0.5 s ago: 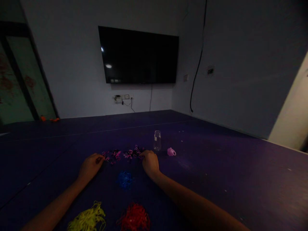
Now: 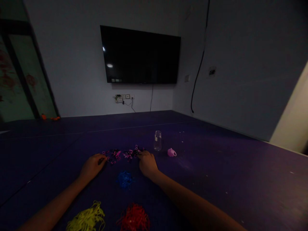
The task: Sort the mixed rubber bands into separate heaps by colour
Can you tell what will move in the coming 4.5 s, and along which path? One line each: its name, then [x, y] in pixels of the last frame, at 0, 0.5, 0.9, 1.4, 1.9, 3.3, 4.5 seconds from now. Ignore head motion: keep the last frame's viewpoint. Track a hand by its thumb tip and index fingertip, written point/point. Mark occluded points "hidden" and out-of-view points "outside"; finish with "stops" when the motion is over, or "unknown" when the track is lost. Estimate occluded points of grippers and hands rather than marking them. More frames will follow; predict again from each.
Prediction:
right hand: [141, 161]/[135, 159] [144, 156]/[135, 152] [139, 161]/[130, 157] [141, 161]/[132, 158] [139, 163]/[132, 163] [116, 191]/[111, 177] [126, 188]/[126, 189]

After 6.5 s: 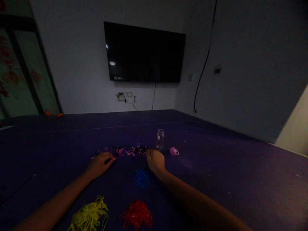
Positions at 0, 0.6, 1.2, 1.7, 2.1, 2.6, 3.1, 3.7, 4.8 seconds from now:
left hand: [115, 159]/[115, 161] [113, 159]/[115, 161] [115, 160]/[119, 158] [116, 161]/[121, 157] [115, 159]/[117, 156] [116, 161]/[121, 156] [116, 161]/[122, 157] [109, 155]/[115, 151] [107, 154]/[111, 151]
right hand: [148, 152]/[147, 158] [144, 154]/[142, 159] [142, 156]/[142, 161] stops

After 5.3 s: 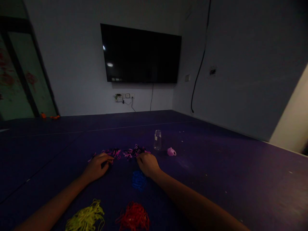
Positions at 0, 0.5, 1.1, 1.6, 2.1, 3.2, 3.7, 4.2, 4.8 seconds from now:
small bunch of pink rubber bands: hidden hidden hidden hidden [117, 160] hidden hidden [103, 180] [103, 180]
left hand: [108, 163]/[114, 162] [115, 166]/[120, 156] [116, 164]/[121, 154] [118, 162]/[122, 155] [115, 160]/[118, 157] [113, 171]/[118, 172] [107, 181]/[113, 176] [96, 160]/[98, 158] [92, 163]/[96, 162]

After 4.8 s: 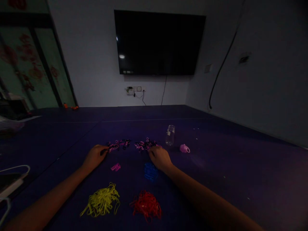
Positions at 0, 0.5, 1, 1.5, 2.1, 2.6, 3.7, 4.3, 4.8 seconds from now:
left hand: [107, 151]/[110, 150] [108, 150]/[112, 149] [108, 148]/[112, 144] [113, 155]/[117, 148] [107, 151]/[111, 148] [106, 150]/[111, 149] [109, 153]/[117, 153] [114, 157]/[120, 157] [111, 151]/[118, 148]

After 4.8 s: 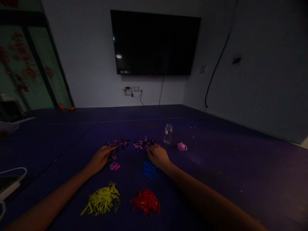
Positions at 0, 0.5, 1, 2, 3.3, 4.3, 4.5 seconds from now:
left hand: [109, 152]/[117, 149] [110, 153]/[118, 149] [112, 155]/[119, 152] [116, 155]/[120, 155] [102, 151]/[106, 151] stops

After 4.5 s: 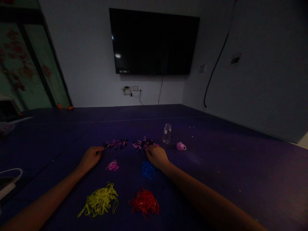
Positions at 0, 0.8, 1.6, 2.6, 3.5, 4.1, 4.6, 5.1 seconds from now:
pink rubber band: hidden hidden hidden hidden hidden [107, 144] [109, 157] [112, 154]
left hand: [101, 151]/[105, 151] [106, 152]/[109, 152] [98, 153]/[97, 158] [108, 142]/[108, 145] [111, 145]/[110, 145] [110, 143]/[109, 143] [111, 158]/[112, 157] [115, 144]/[115, 144]

